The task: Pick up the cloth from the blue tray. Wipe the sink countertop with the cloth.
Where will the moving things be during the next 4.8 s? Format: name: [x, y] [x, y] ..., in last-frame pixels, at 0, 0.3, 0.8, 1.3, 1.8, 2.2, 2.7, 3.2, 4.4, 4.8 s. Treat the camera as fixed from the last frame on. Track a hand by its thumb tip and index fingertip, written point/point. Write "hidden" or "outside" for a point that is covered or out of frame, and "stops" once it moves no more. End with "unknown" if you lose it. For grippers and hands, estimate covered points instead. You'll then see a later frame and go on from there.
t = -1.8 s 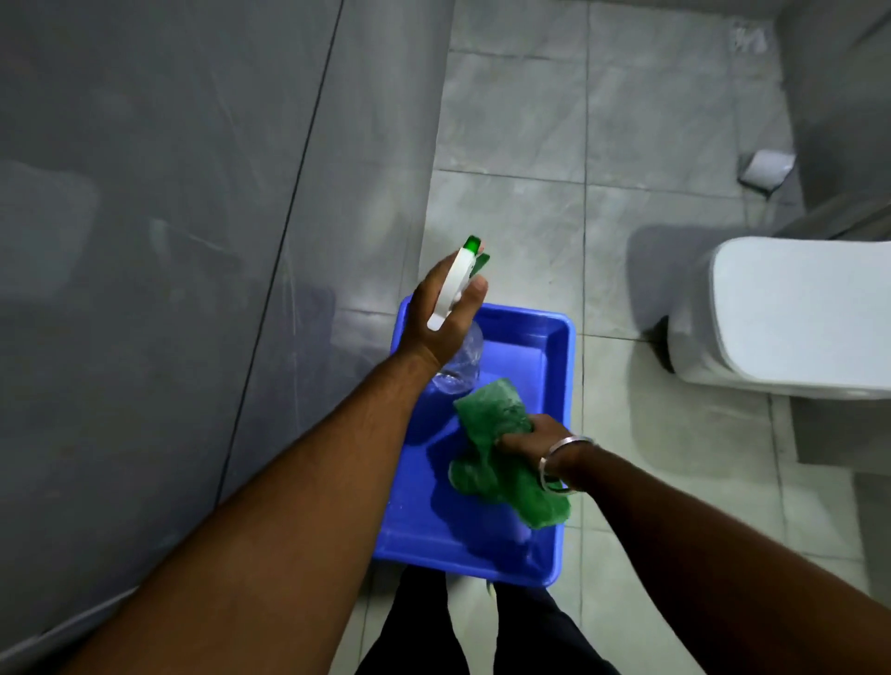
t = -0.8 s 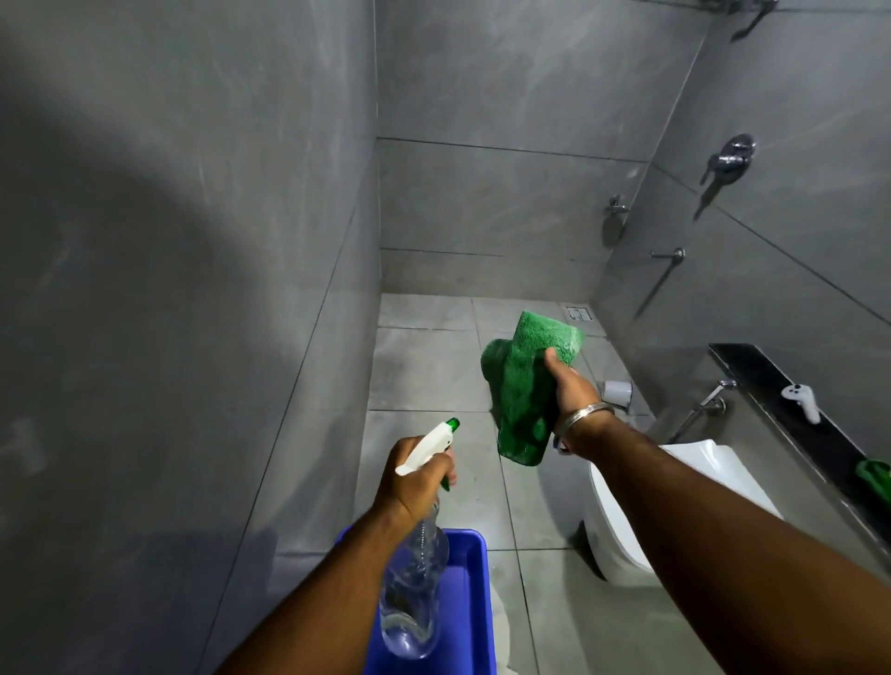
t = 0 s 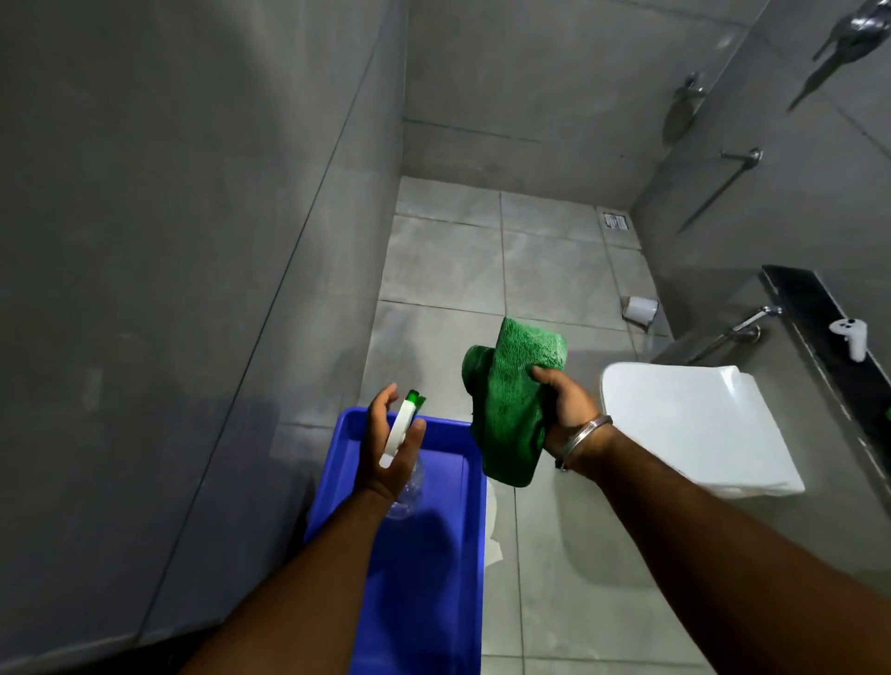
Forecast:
green cloth: [512, 398] [505, 453] outside outside outside outside outside outside outside outside
left hand: [427, 418]/[396, 392] [397, 479]/[350, 428] outside/[269, 623] outside outside outside outside outside outside outside
right hand: [527, 373]/[502, 373] [507, 439]/[486, 431] outside outside outside outside outside outside outside outside

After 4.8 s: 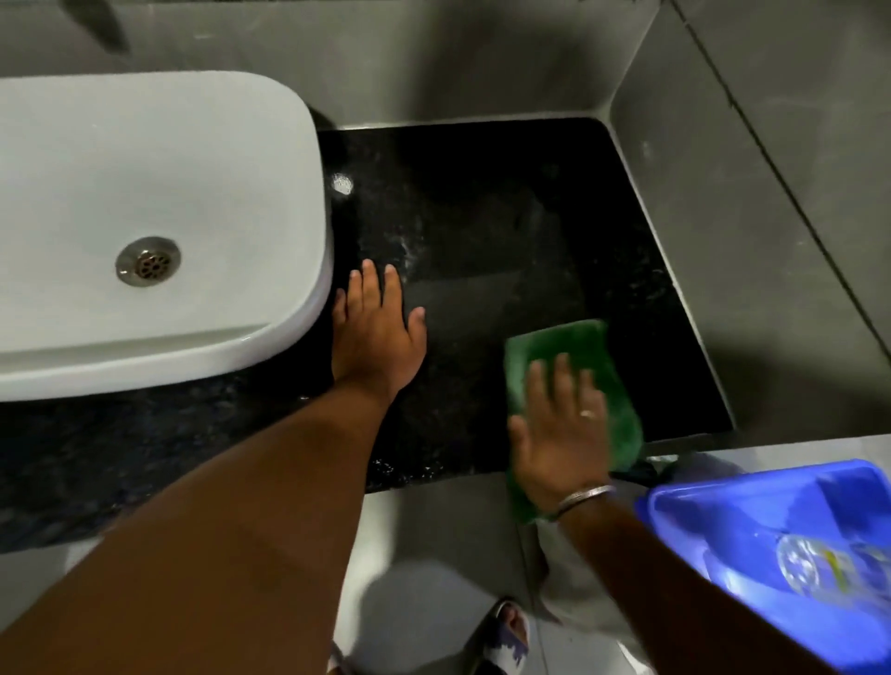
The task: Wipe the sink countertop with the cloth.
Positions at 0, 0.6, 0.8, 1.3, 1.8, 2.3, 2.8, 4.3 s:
green cloth: [571, 408] [521, 434] [369, 452] outside [204, 469] [25, 506] outside outside
left hand: [414, 312]/[385, 272] [248, 452]/[238, 398] outside outside outside outside outside outside
right hand: [519, 418]/[544, 367] [467, 446]/[497, 401] [308, 480]/[347, 423] outside [148, 488]/[193, 425] outside outside outside

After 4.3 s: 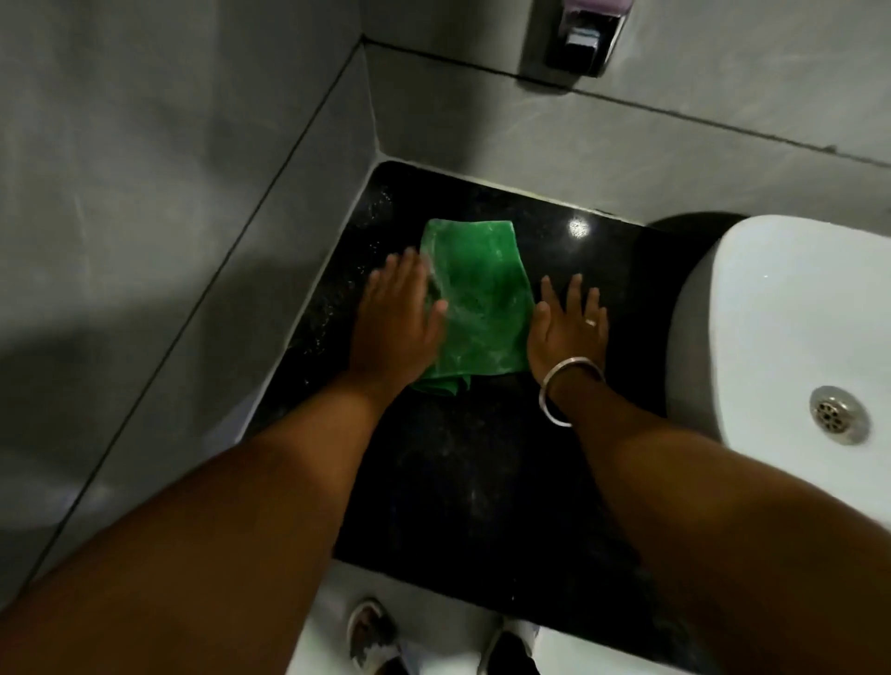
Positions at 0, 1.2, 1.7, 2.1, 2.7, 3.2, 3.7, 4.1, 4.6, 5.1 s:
green cloth: [473, 301] [408, 219] [322, 423] [289, 472] [280, 487] [454, 535] [418, 535] [316, 447] [457, 549] [484, 575]
left hand: [440, 303]/[420, 262] [449, 216]/[408, 189] [369, 416]/[321, 382] [337, 469]/[304, 413] [333, 483]/[299, 430] [528, 563]/[472, 485] [500, 548]/[429, 479] [378, 439]/[310, 395] [542, 586]/[500, 501] [426, 593]/[396, 528]
right hand: [544, 306]/[550, 280] [535, 315]/[553, 282] [532, 320]/[553, 287] [532, 319]/[556, 285] [443, 403]/[459, 345] [476, 376]/[471, 336] [477, 377]/[469, 335] [475, 384]/[465, 340] [478, 381]/[462, 338] [491, 536]/[476, 474]

